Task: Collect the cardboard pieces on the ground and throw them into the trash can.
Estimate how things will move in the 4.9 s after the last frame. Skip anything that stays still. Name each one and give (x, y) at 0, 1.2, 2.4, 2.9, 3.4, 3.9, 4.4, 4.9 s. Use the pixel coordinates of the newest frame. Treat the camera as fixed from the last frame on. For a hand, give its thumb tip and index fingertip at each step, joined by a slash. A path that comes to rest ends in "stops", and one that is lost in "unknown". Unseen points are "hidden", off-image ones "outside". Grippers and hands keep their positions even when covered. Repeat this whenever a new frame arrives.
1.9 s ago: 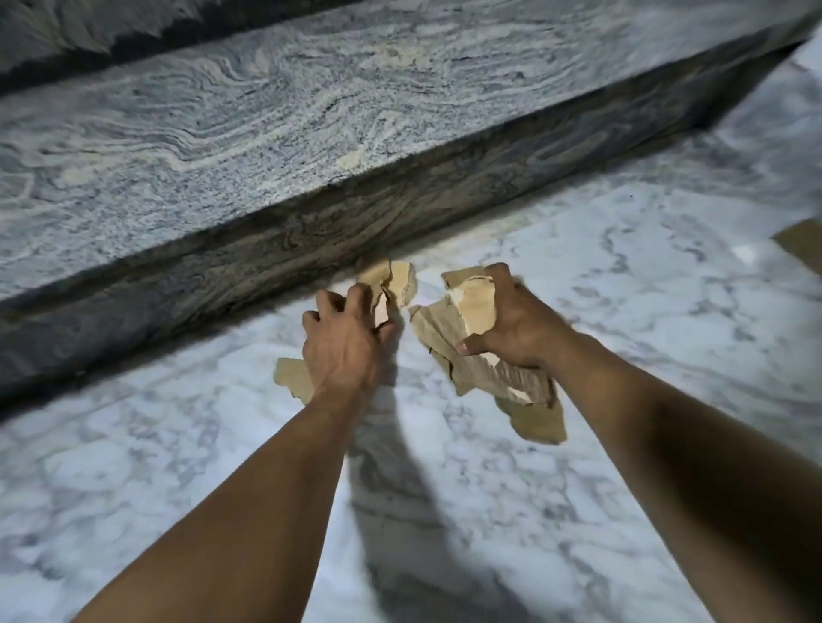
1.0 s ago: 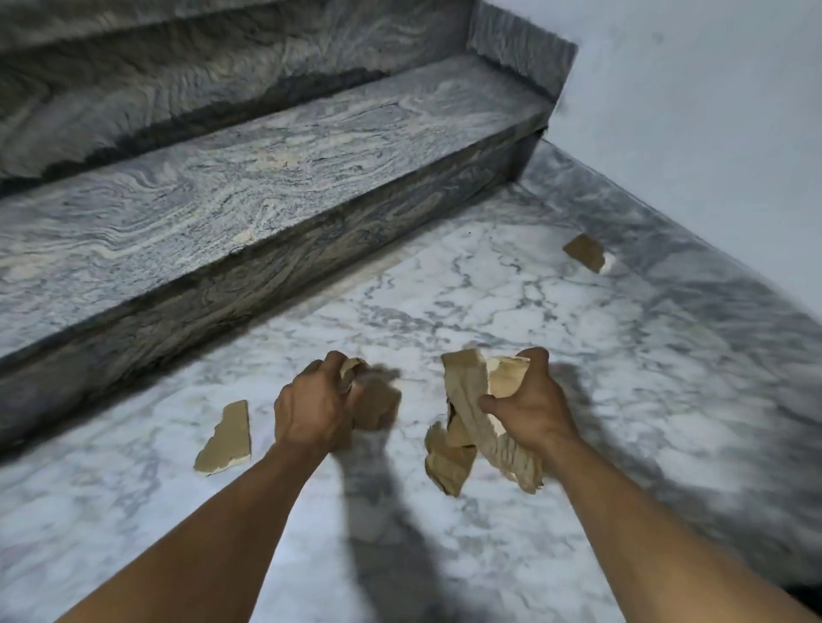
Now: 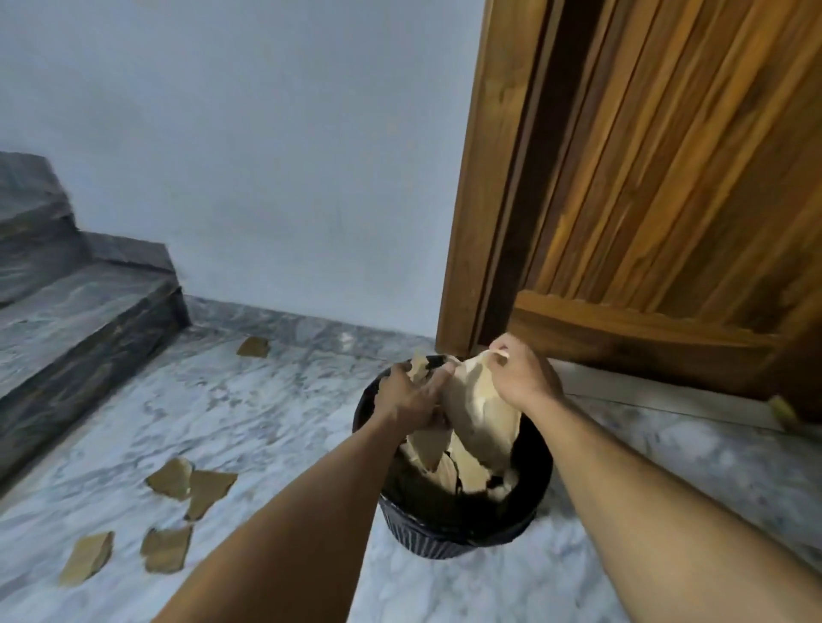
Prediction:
flat oblong cardboard piece: outside outside (204, 382) (202, 384) (184, 405) (163, 478) hidden hidden
light tan cardboard scrap: (86, 557) (86, 557) (233, 384) (254, 365) hidden hidden hidden hidden
bunch of flat brown cardboard scraps: (182, 504) (182, 504) (287, 377) (294, 374) (285, 379) (272, 403) (260, 437) (274, 423)
small brown cardboard piece: (253, 347) (253, 347) (253, 347) (255, 347) (228, 375) (185, 432) (166, 476) (194, 453)
left hand: (447, 361)/(418, 369) outside (235, 384)/(219, 350) (256, 361)/(254, 344) (240, 388)/(235, 370) (197, 418)/(176, 423) (180, 473)/(150, 469) (205, 459)/(192, 435)
right hand: (487, 355)/(493, 355) (110, 554)/(149, 487) (262, 380)/(262, 366) (270, 375)/(282, 369) (270, 380)/(286, 372) (250, 403)/(274, 394) (246, 441)/(264, 424) (252, 433)/(266, 414)

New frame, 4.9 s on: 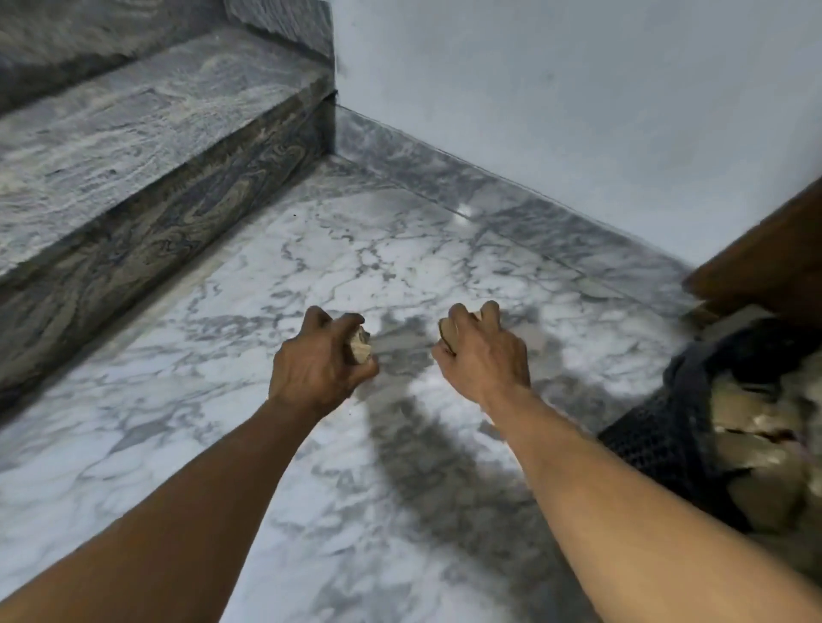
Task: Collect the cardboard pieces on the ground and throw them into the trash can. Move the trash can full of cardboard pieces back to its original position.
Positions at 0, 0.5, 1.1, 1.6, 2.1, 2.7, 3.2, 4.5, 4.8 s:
black trash can with liner: (726, 437) (726, 437) (716, 466) (711, 460) (808, 468) hidden hidden hidden hidden
bunch of flat brown cardboard scraps: (456, 331) outside hidden hidden hidden hidden hidden hidden hidden
small brown cardboard piece: (358, 344) (762, 304) hidden hidden hidden hidden hidden hidden hidden
left hand: (377, 362)/(359, 321) outside/(742, 263) (742, 415)/(717, 329) (693, 411)/(732, 346) outside unknown
right hand: (438, 343)/(456, 321) outside outside outside outside unknown

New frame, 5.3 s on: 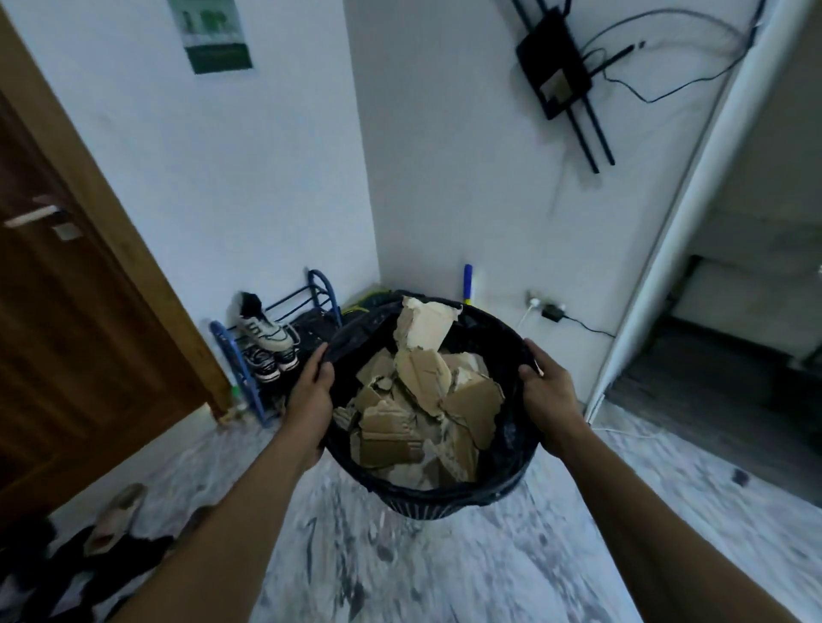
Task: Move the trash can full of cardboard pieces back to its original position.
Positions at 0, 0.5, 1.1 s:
black trash can with liner: (428, 406) (429, 325) (480, 371)
left hand: (324, 358)/(322, 337) (380, 290)/(382, 282) (454, 342)/(458, 336)
right hand: (525, 369)/(517, 339) (490, 320)/(497, 308) (524, 375)/(529, 368)

